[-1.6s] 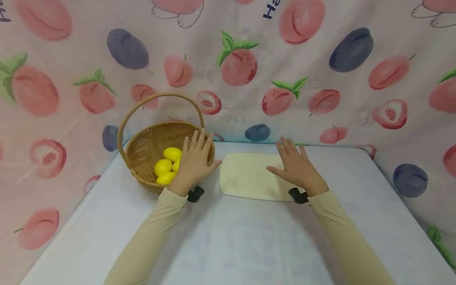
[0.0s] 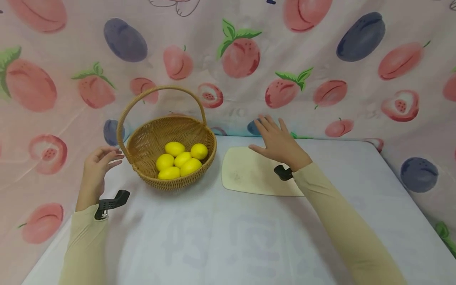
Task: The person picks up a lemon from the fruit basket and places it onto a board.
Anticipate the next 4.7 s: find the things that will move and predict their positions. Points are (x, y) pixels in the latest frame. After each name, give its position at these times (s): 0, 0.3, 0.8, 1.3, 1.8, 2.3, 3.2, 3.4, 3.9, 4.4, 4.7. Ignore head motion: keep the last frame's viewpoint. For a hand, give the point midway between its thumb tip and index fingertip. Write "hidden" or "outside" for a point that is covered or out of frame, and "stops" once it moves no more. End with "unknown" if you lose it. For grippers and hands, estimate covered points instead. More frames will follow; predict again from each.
left hand: (120, 150) (126, 151) (131, 149) (129, 150) (130, 150) (133, 154) stops

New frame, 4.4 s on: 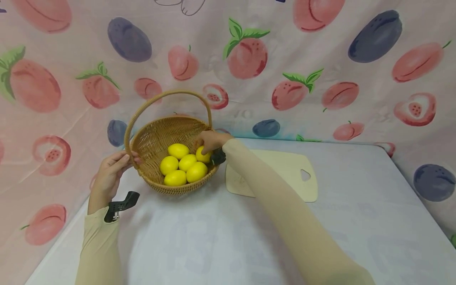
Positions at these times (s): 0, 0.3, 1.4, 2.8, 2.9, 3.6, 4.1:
yellow lemon: (204, 154) (203, 154) (202, 141) (238, 132) (244, 134) (285, 147) (296, 155)
right hand: (200, 152) (201, 156) (202, 139) (241, 131) (247, 133) (287, 145) (298, 153)

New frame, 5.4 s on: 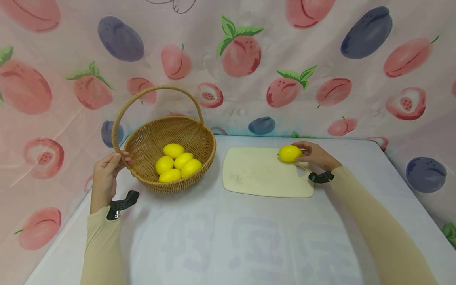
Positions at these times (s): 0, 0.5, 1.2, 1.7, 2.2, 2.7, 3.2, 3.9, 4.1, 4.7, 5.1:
right hand: (293, 153) (294, 151) (294, 151) (295, 146) (299, 137) (282, 124) (234, 122) (184, 139) (183, 145) (190, 162) (192, 166)

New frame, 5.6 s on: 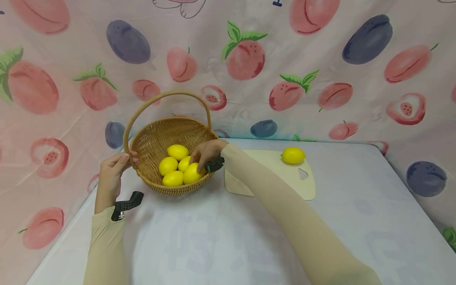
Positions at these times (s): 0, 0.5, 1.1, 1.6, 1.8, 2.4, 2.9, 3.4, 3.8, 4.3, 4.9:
yellow lemon: (194, 173) (193, 173) (189, 160) (188, 147) (188, 142) (193, 137) (217, 124) (235, 132) (241, 139) (241, 147) (241, 151)
right hand: (195, 169) (194, 170) (192, 154) (191, 143) (191, 139) (198, 135) (222, 123) (239, 131) (244, 138) (245, 146) (243, 149)

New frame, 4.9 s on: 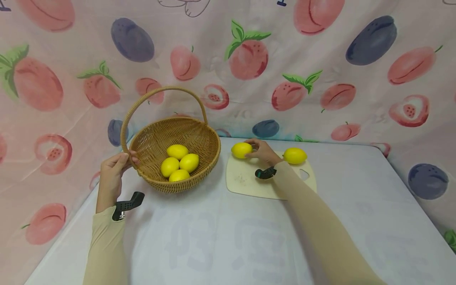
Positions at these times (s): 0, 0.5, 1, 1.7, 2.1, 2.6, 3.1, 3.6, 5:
right hand: (245, 149) (246, 149) (246, 148) (247, 150) (246, 148) (246, 150) (247, 149) (247, 146) (183, 130)

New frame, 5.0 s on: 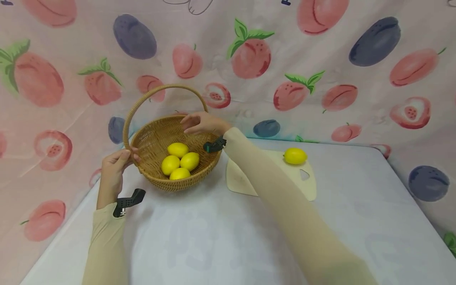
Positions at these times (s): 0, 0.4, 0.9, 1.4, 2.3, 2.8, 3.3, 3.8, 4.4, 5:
yellow lemon: (190, 162) (190, 162) (190, 162) (190, 162) (192, 162) (192, 163) (193, 158) (189, 151) (184, 138) (177, 129)
right hand: (184, 128) (178, 138) (184, 144) (190, 154) (193, 160) (193, 161) (193, 156) (190, 150) (184, 136) (178, 126)

